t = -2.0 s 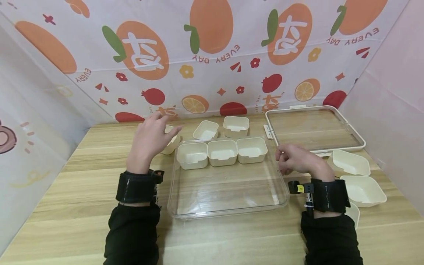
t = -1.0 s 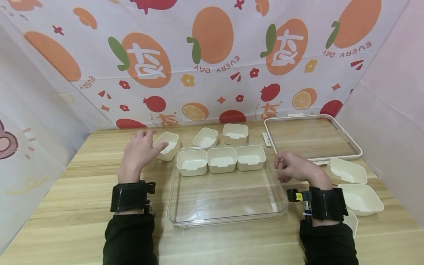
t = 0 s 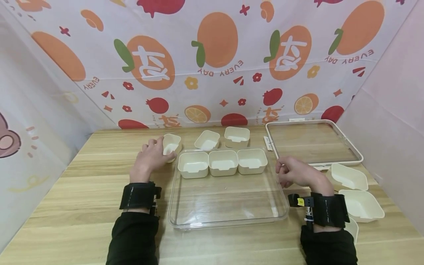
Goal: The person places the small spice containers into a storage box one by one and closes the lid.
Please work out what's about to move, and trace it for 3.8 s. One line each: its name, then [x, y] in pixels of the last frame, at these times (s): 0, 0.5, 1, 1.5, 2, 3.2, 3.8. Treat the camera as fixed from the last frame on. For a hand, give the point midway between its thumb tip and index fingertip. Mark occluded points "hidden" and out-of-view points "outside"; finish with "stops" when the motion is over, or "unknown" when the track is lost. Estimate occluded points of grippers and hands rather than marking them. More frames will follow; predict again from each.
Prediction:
small cream spice container: [172, 146] [171, 146] [169, 148] [168, 148] [168, 148] [165, 142] [178, 153]
left hand: [156, 145] [154, 147] [152, 153] [151, 156] [151, 156] [147, 148] [159, 157]

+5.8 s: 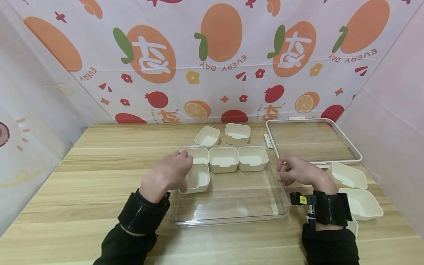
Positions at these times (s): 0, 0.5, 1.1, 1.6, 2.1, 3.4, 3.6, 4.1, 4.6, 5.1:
small cream spice container: [195, 178] [197, 180] [195, 179] [204, 179] stops
small cream spice container: [207, 137] [207, 137] [207, 137] [207, 137] [207, 137] [207, 137] [207, 137] [207, 137] [217, 135] [217, 134]
left hand: [172, 179] [171, 180] [172, 182] [175, 179] [182, 179] [196, 133] [199, 132] [201, 137] [200, 140] [198, 141]

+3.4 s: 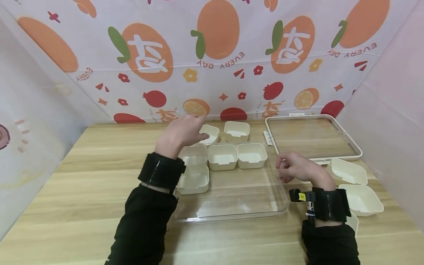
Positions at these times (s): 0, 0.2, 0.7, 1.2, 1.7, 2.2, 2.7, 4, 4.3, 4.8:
small cream spice container: [210, 135] [210, 135] [210, 135] [215, 134] [214, 133] [216, 133] [218, 131] [219, 126] [216, 137] [216, 145]
left hand: [194, 132] [197, 131] [200, 136] [199, 139] [197, 140] [195, 138] [197, 136] [197, 133] [196, 142] [199, 147]

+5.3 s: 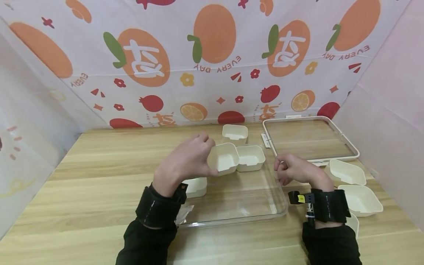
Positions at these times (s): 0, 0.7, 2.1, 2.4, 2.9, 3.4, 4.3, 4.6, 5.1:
small cream spice container: [223, 159] [229, 171] [224, 180] stops
left hand: [203, 162] [207, 174] [203, 183] [203, 182] [203, 182] [204, 182] [203, 183] [205, 182] [207, 161]

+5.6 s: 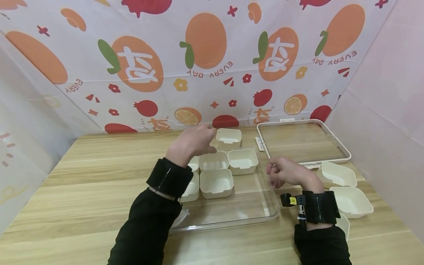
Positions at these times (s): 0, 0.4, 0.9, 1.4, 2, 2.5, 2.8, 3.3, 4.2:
left hand: [203, 147] [209, 138] [209, 137] [214, 135] [215, 134] [216, 137] [215, 140] [211, 144] [210, 141]

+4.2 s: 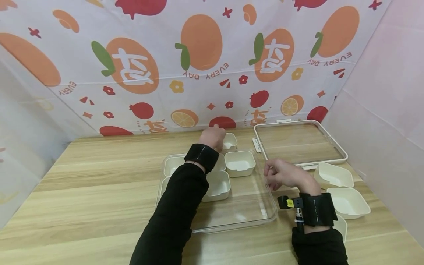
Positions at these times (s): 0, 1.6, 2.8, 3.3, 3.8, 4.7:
small cream spice container: [229, 142] hidden [235, 128] [244, 140] [247, 150] [249, 165]

